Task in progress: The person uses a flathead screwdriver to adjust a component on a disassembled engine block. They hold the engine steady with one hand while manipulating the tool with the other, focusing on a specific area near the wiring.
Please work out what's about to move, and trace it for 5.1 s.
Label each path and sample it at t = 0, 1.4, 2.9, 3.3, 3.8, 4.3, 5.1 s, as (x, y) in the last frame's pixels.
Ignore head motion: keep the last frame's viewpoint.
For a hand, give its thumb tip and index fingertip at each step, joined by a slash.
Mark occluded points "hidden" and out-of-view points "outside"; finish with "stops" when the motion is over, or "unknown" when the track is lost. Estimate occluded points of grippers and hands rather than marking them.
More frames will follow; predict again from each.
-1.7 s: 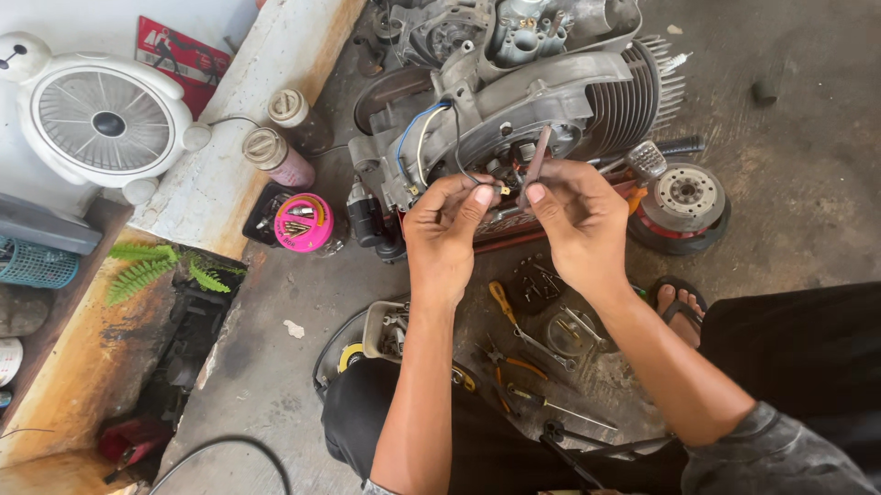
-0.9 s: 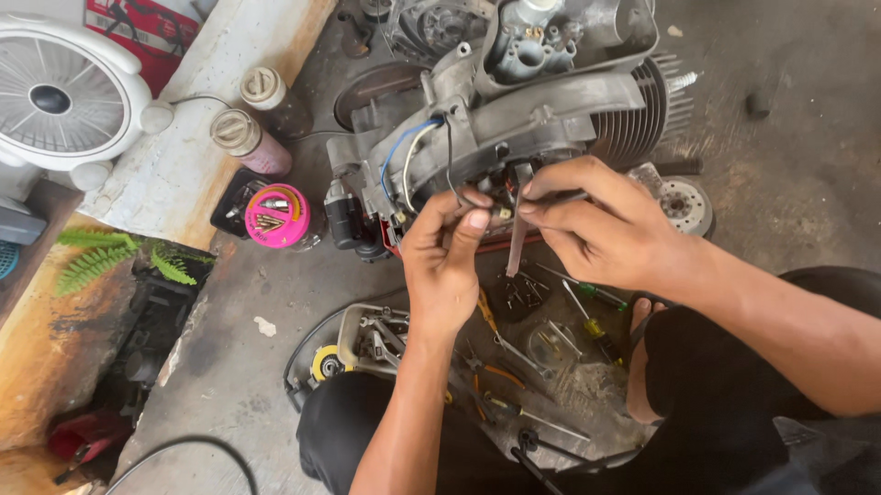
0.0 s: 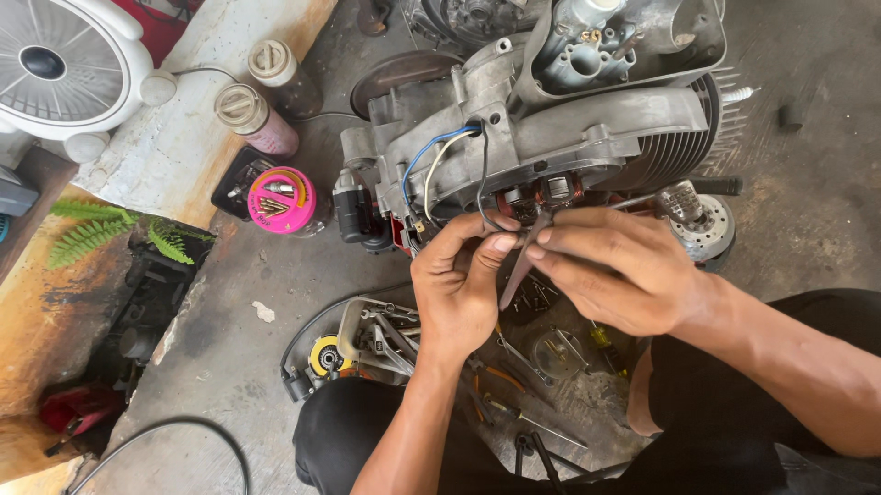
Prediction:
flat reddish-gray file strip: (522, 264) (531, 225) (530, 229) (534, 220) (531, 223) (528, 229) (526, 232)
left hand: (506, 228)/(511, 223) (501, 239)/(501, 228) (501, 242)/(503, 237) stops
right hand: (555, 252)/(534, 269) (535, 251)/(543, 236) (531, 257)/(550, 251) (532, 245)/(553, 240) (531, 245)/(550, 242) (528, 255)/(549, 249) (528, 259)/(549, 253)

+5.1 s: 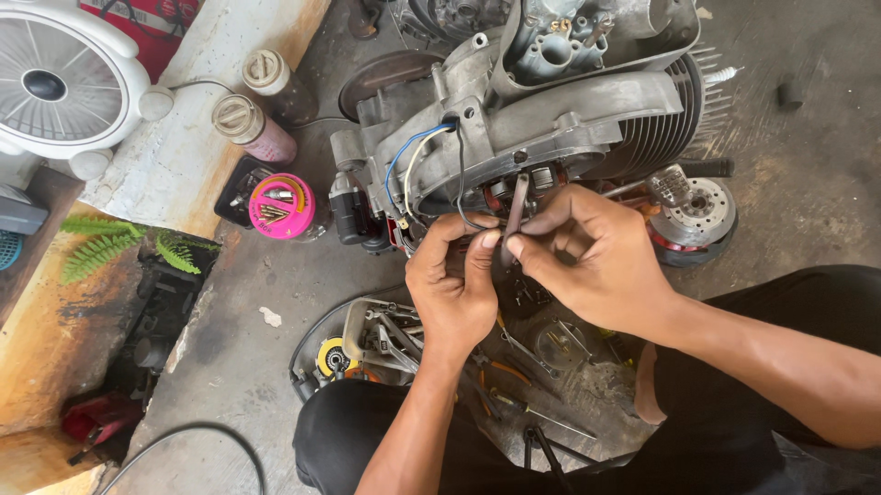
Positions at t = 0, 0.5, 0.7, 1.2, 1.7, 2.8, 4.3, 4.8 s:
flat reddish-gray file strip: (515, 220) (524, 210) (525, 205) (521, 212) (523, 214) (521, 214) (512, 231) (514, 221)
right hand: (517, 247)/(538, 240) (521, 233)/(544, 231) (525, 229)/(547, 224) (521, 235)/(544, 233) (521, 235)/(545, 239) (521, 235)/(547, 241) (511, 257)/(538, 258) (516, 249)/(543, 250)

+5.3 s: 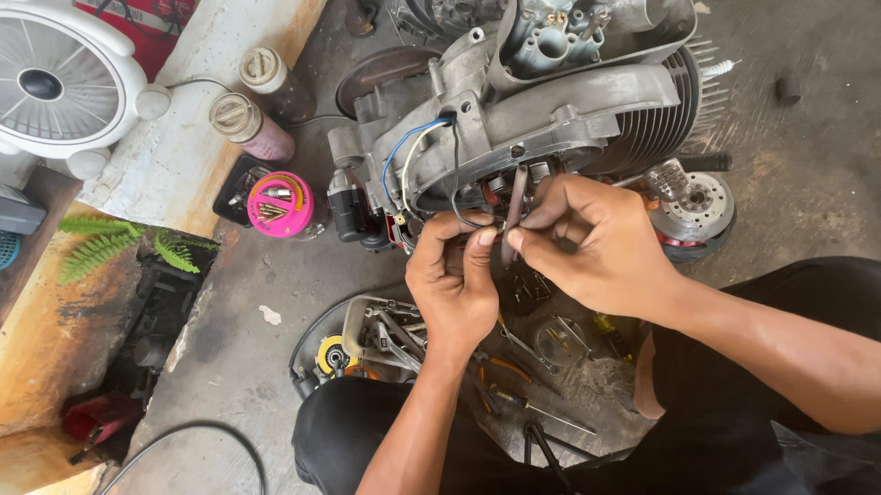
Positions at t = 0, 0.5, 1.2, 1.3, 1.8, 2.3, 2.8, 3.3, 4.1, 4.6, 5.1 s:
flat reddish-gray file strip: (513, 213) (512, 217) (512, 217) (507, 222) (513, 214) (524, 194) (520, 204) (514, 216) stops
right hand: (515, 240)/(540, 237) (512, 247)/(531, 246) (511, 247)/(533, 246) (506, 250)/(531, 248) (512, 238)/(538, 239) (522, 213)/(550, 218) (516, 224)/(541, 230) (511, 239)/(538, 242) stops

